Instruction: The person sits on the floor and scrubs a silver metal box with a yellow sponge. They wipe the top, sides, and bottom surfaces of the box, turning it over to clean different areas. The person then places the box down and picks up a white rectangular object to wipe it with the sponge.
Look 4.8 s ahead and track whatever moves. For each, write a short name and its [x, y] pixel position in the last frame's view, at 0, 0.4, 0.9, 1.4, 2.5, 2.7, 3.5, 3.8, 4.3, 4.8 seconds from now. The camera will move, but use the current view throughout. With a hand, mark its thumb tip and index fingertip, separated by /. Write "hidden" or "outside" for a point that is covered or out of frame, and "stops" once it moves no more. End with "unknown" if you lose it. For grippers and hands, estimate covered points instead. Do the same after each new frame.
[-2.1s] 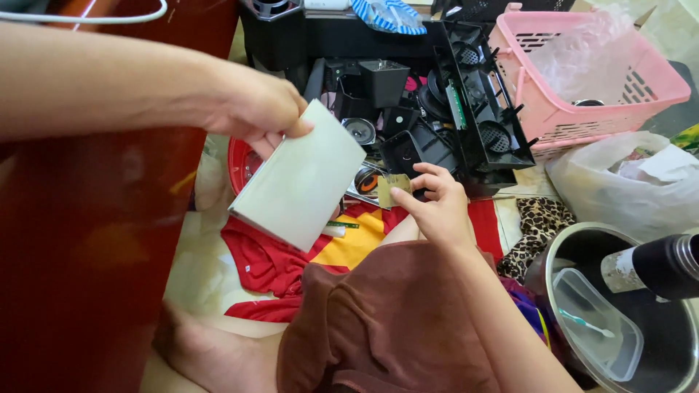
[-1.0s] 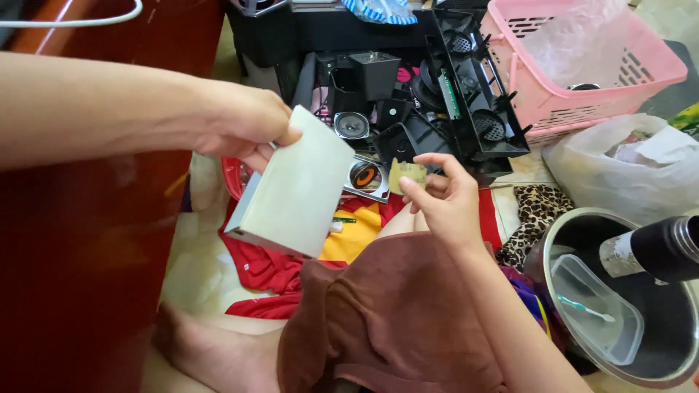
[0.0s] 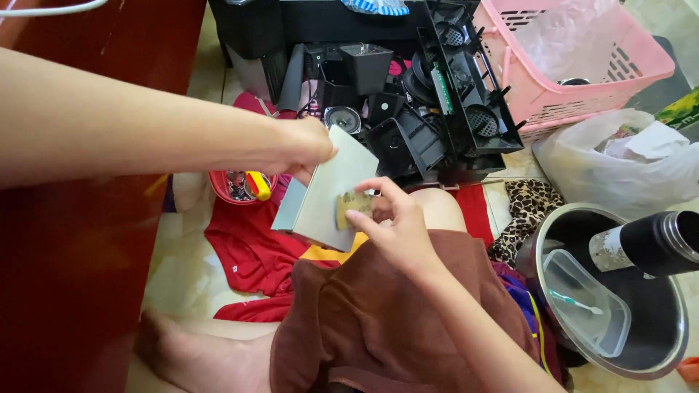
silver metal box cover: [328, 192] [325, 194] [325, 194] [326, 196] [320, 196] [323, 195] [321, 194] [315, 191] [313, 194] [315, 207]
small yellow scrubbing sponge: [354, 210] [361, 202] [361, 214] [367, 203] [348, 217] [360, 203] [361, 206] [353, 226] [335, 220] [348, 210]
left hand: [332, 150]/[328, 152] [335, 154]/[332, 158] [330, 152]/[325, 155] [334, 154]/[329, 158] [330, 158]/[324, 156] [328, 157]/[325, 157] [319, 159]/[320, 157] [317, 161]/[318, 157] [318, 165]/[318, 160] [326, 168]/[323, 171]
right hand: [346, 216]/[356, 188] [358, 209]/[365, 187] [358, 218]/[360, 193] [359, 211]/[364, 187] [344, 221]/[345, 195] [356, 209]/[360, 184] [358, 211]/[362, 188] [349, 233]/[351, 208] [333, 227]/[334, 199] [347, 213]/[349, 191]

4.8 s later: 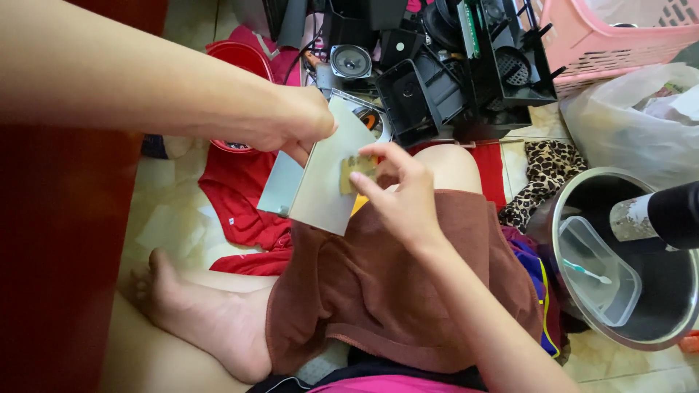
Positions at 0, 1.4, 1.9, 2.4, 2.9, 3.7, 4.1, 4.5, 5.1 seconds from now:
silver metal box cover: [321, 169] [318, 172] [308, 170] [306, 178] [299, 190] [246, 209] [262, 237] [280, 227] [278, 223]
small yellow scrubbing sponge: [357, 174] [380, 162] [319, 216] [366, 169] [364, 186] [309, 219] [308, 220] [312, 209] [302, 193]
left hand: [334, 126]/[330, 130] [331, 125]/[324, 125] [324, 127]/[320, 129] [327, 131]/[322, 135] [319, 157]/[316, 152] [239, 167]/[242, 183] [230, 211]/[236, 223] [271, 234]/[236, 214] [302, 250]/[249, 205]
right hand: [356, 177]/[359, 153] [383, 167]/[386, 150] [324, 218]/[321, 204] [368, 171]/[370, 156] [369, 191]/[370, 175] [313, 220]/[314, 207] [309, 216]/[305, 203] [309, 209]/[306, 199] [310, 193]/[313, 177]

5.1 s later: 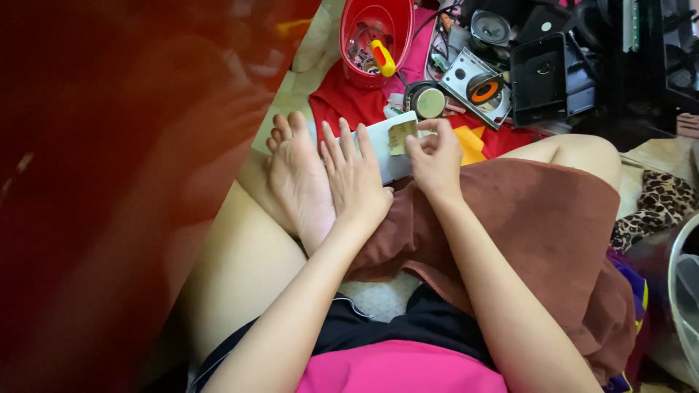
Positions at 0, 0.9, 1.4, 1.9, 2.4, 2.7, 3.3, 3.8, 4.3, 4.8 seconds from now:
small yellow scrubbing sponge: [403, 138] [383, 150] stops
left hand: [386, 189]/[359, 127] [375, 185]/[358, 126] [376, 184]/[358, 125] [375, 183]/[358, 123] [377, 181]/[359, 122] [374, 180]/[358, 122] [375, 182]/[359, 121] [376, 184]/[354, 122] [357, 272]/[357, 192] [330, 261]/[351, 193]
right hand: [412, 139]/[419, 126] [390, 153]/[402, 129] [389, 150]/[391, 124] [390, 155]/[386, 126] [399, 149]/[401, 128] [388, 152]/[385, 131] [392, 148]/[392, 127] [398, 149]/[401, 133] [396, 149]/[399, 130] [396, 149]/[395, 129]

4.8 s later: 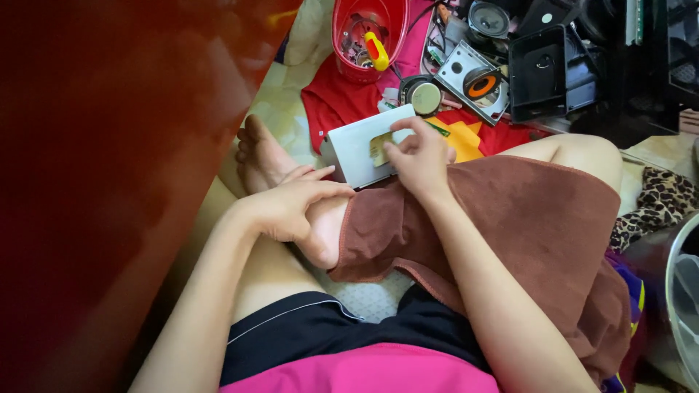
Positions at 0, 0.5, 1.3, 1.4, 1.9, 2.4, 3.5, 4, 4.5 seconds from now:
small yellow scrubbing sponge: [381, 148] [376, 150] [379, 151] [372, 156] [402, 122] [356, 145] [359, 142] [367, 135] [377, 128]
left hand: [323, 264]/[345, 193] [325, 268]/[355, 194] [327, 268]/[358, 200] [325, 196]/[341, 149] [332, 139]/[326, 136] [330, 124]/[320, 140] stops
right hand: [391, 147]/[390, 126] [385, 150]/[385, 131] [387, 150]/[393, 130] [379, 157]/[385, 135] [411, 116]/[415, 107] [358, 141]/[360, 122] [354, 154]/[373, 137] [359, 145]/[380, 131] [368, 135]/[389, 125]

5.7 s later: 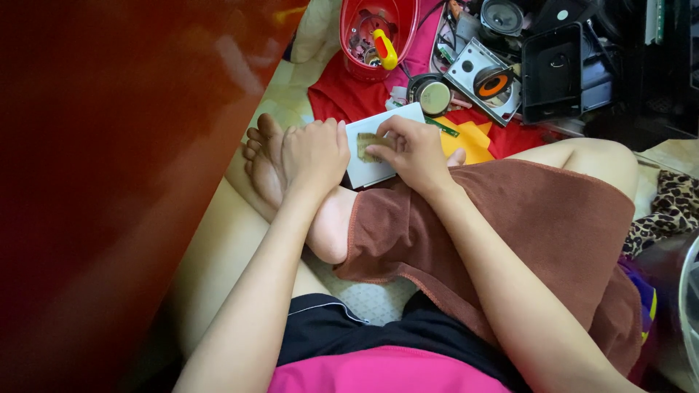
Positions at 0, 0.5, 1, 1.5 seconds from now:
small yellow scrubbing sponge: [372, 147] [394, 128] [383, 139] [391, 132]
right hand: [370, 150]/[379, 136] [392, 127]/[404, 120] [381, 135]/[389, 128] [390, 130]/[398, 121]

